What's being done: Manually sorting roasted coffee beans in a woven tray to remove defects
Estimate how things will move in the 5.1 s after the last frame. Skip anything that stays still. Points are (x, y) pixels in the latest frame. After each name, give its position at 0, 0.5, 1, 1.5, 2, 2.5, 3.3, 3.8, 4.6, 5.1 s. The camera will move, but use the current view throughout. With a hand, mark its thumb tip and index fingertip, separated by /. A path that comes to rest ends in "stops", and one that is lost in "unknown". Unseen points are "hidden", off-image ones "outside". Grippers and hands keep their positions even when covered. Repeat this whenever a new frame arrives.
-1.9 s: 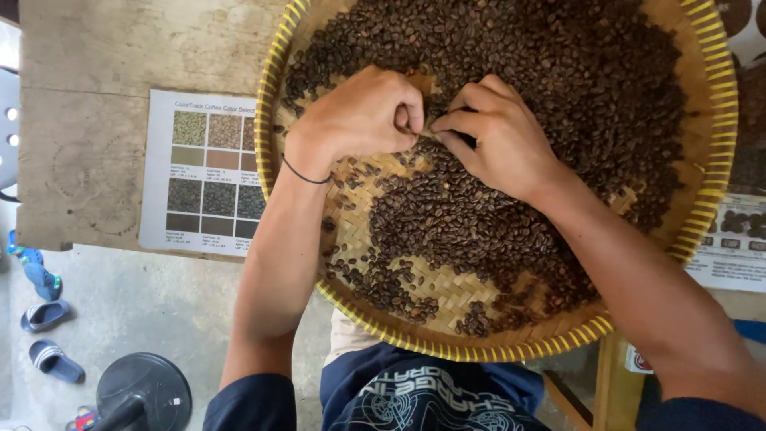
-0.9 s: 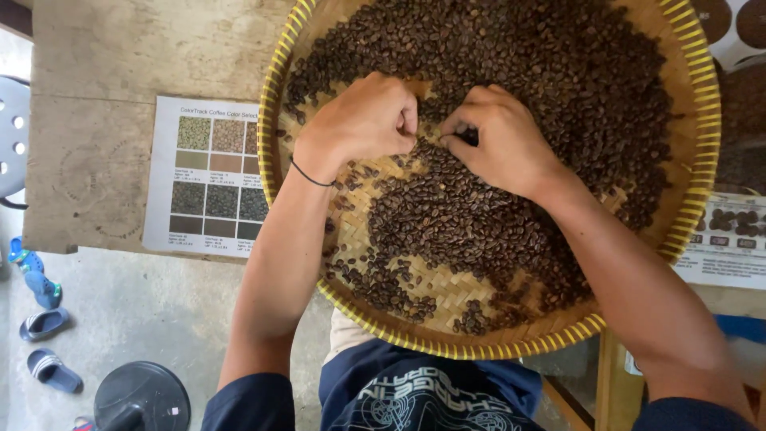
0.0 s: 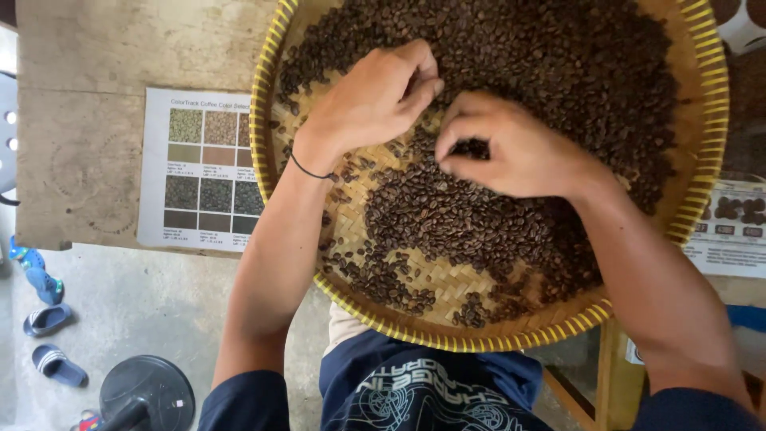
handful of defective coffee beans: hidden (496, 103) hidden hidden hidden hidden hidden hidden (502, 75) (495, 78)
left hand: (437, 83)/(431, 89) (469, 64)/(483, 60) (417, 74)/(415, 68) (393, 64)/(398, 60) (399, 70)/(400, 69) (393, 67)/(397, 64) (427, 52)/(432, 57) (403, 67)/(404, 75) (398, 61)/(400, 54) (456, 62)/(451, 64)
right hand: (446, 167)/(441, 163) (504, 54)/(492, 72) (464, 84)/(462, 67) (438, 74)/(427, 65) (429, 86)/(423, 79) (445, 75)/(439, 76) (469, 35)/(476, 69) (423, 88)/(411, 80) (488, 53)/(488, 47) (476, 36)/(472, 68)

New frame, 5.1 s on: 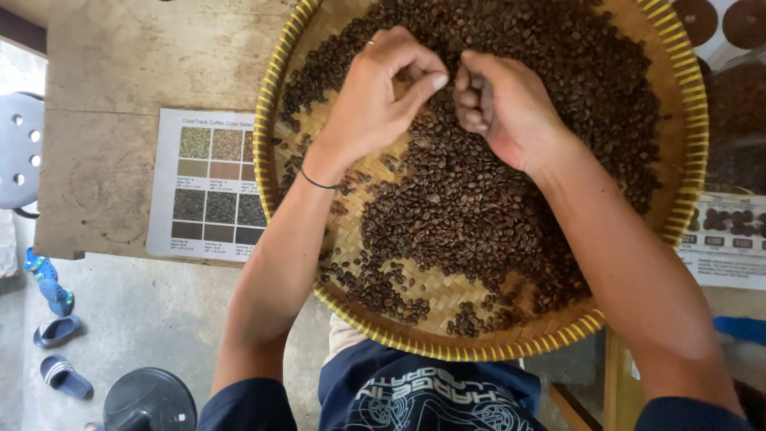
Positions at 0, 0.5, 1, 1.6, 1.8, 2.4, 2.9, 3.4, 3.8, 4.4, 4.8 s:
left hand: (444, 79)/(439, 81) (424, 121)/(424, 122) (420, 123)/(420, 126) (423, 114)/(419, 110) (429, 87)/(423, 86) (452, 86)/(438, 73) (443, 60)/(445, 42) (469, 20)/(473, 6) (458, 36)/(459, 38) (400, 32)/(415, 1) (430, 51)/(450, 12)
right hand: (462, 56)/(460, 85) (450, 110)/(441, 116) (440, 122)/(437, 122) (454, 101)/(446, 103) (485, 74)/(494, 66) (476, 79)/(460, 86) (520, 40)/(518, 86) (493, 68)/(518, 110) (488, 74)/(514, 111) (486, 114)/(492, 117) (508, 82)/(512, 89)

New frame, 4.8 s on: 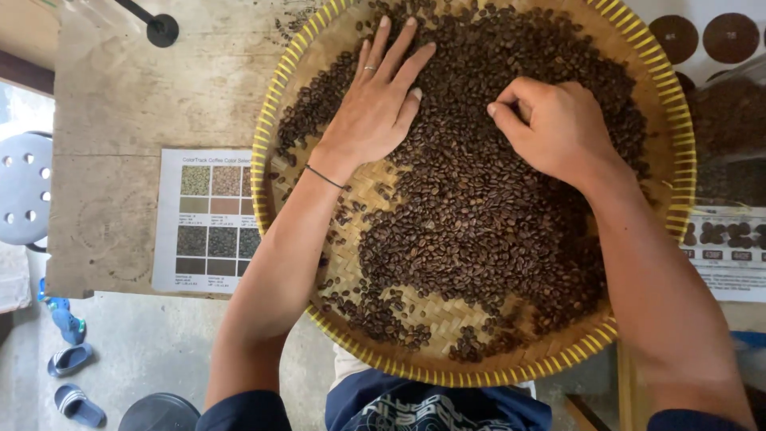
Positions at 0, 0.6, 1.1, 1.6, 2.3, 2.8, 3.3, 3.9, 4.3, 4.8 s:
left hand: (417, 88)/(433, 52) (432, 110)/(434, 109) (445, 110)/(447, 109) (443, 103)/(440, 106) (445, 131)/(441, 132) (462, 140)/(456, 136) (456, 148)/(452, 148) (489, 145)/(493, 122) (499, 164)/(512, 115) (450, 146)/(472, 119)
right hand: (493, 115)/(498, 119) (483, 121)/(487, 121) (488, 99)/(472, 109) (497, 91)/(506, 127) (503, 89)/(491, 113) (488, 100)/(511, 138) (494, 96)/(502, 137) (512, 84)/(544, 127) (529, 76)/(555, 124) (505, 108)/(529, 143)

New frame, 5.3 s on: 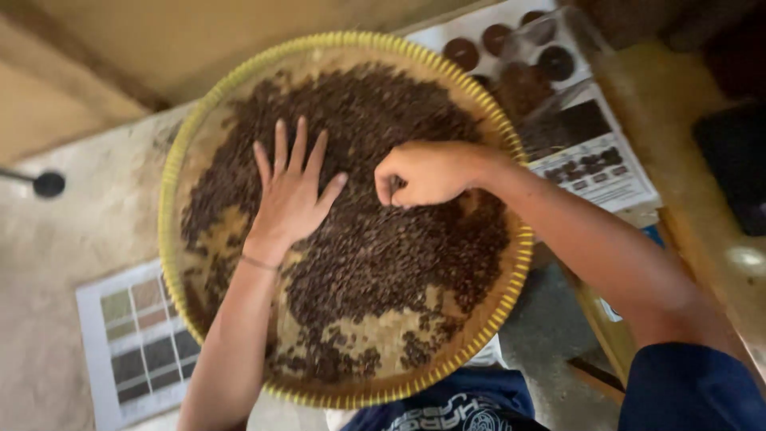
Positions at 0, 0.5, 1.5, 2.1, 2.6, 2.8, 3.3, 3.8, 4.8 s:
left hand: (345, 175)/(326, 136) (350, 178)/(330, 134) (297, 230)/(285, 189) (300, 206)/(285, 165) (324, 249)/(312, 200) (316, 241)/(307, 195) (309, 233)/(314, 213) (332, 248)/(331, 207) (303, 235)/(299, 201)
right hand: (393, 201)/(387, 204) (565, 37)/(540, 37) (311, 243)/(310, 180) (315, 296)/(279, 253) (382, 284)/(347, 229) (386, 258)/(359, 201) (387, 207)/(363, 176) (395, 214)/(368, 192) (360, 305)/(322, 272)

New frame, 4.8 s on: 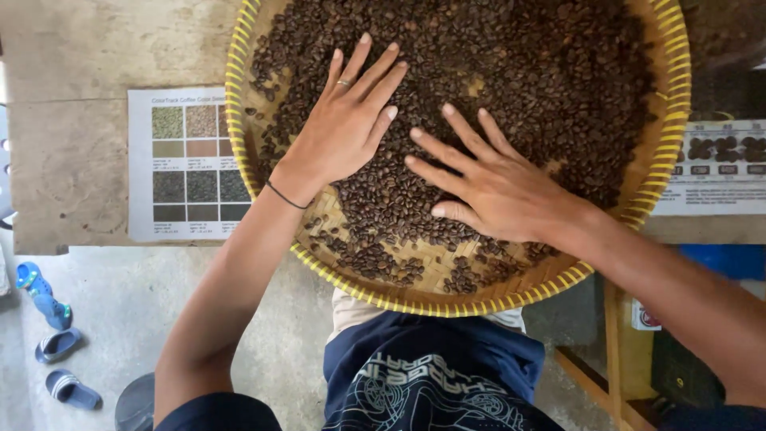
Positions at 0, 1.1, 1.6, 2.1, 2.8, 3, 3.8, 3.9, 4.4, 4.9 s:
left hand: (395, 108)/(405, 63) (383, 155)/(378, 153) (392, 158)/(388, 148) (397, 156)/(391, 148) (367, 107)/(361, 111) (356, 100)/(357, 96) (347, 70)/(358, 84) (352, 96)/(362, 99) (375, 135)/(376, 136) (380, 139)/(380, 140)
right hand: (435, 207)/(407, 156) (423, 127)/(417, 119) (438, 124)/(423, 112) (441, 188)/(431, 175) (441, 184)/(441, 177) (450, 152)/(451, 147) (399, 118)/(388, 99) (400, 116)/(388, 100) (405, 98)/(408, 99) (410, 91)/(409, 99)

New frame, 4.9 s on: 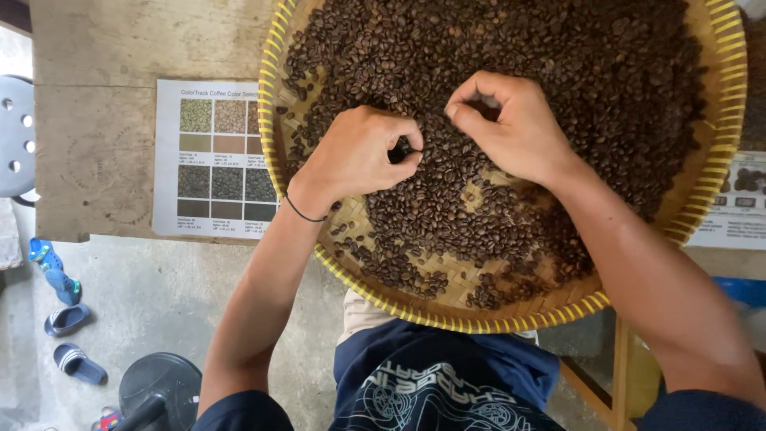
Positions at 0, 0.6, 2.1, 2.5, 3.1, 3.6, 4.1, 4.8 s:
handful of defective coffee beans: hidden (370, 111) hidden hidden hidden hidden hidden (421, 103)
left hand: (416, 154)/(416, 155) (384, 86)/(390, 97) (379, 114)/(389, 100) (398, 115)/(399, 110) (359, 68)/(352, 86) (373, 75)/(366, 89) (388, 89)/(379, 97) (408, 62)/(413, 89)
right hand: (452, 109)/(451, 117) (472, 186)/(465, 185) (411, 112)/(409, 107) (442, 108)/(435, 107) (426, 151)/(410, 150) (424, 169)/(419, 170) (412, 209)/(402, 202) (447, 80)/(441, 93)

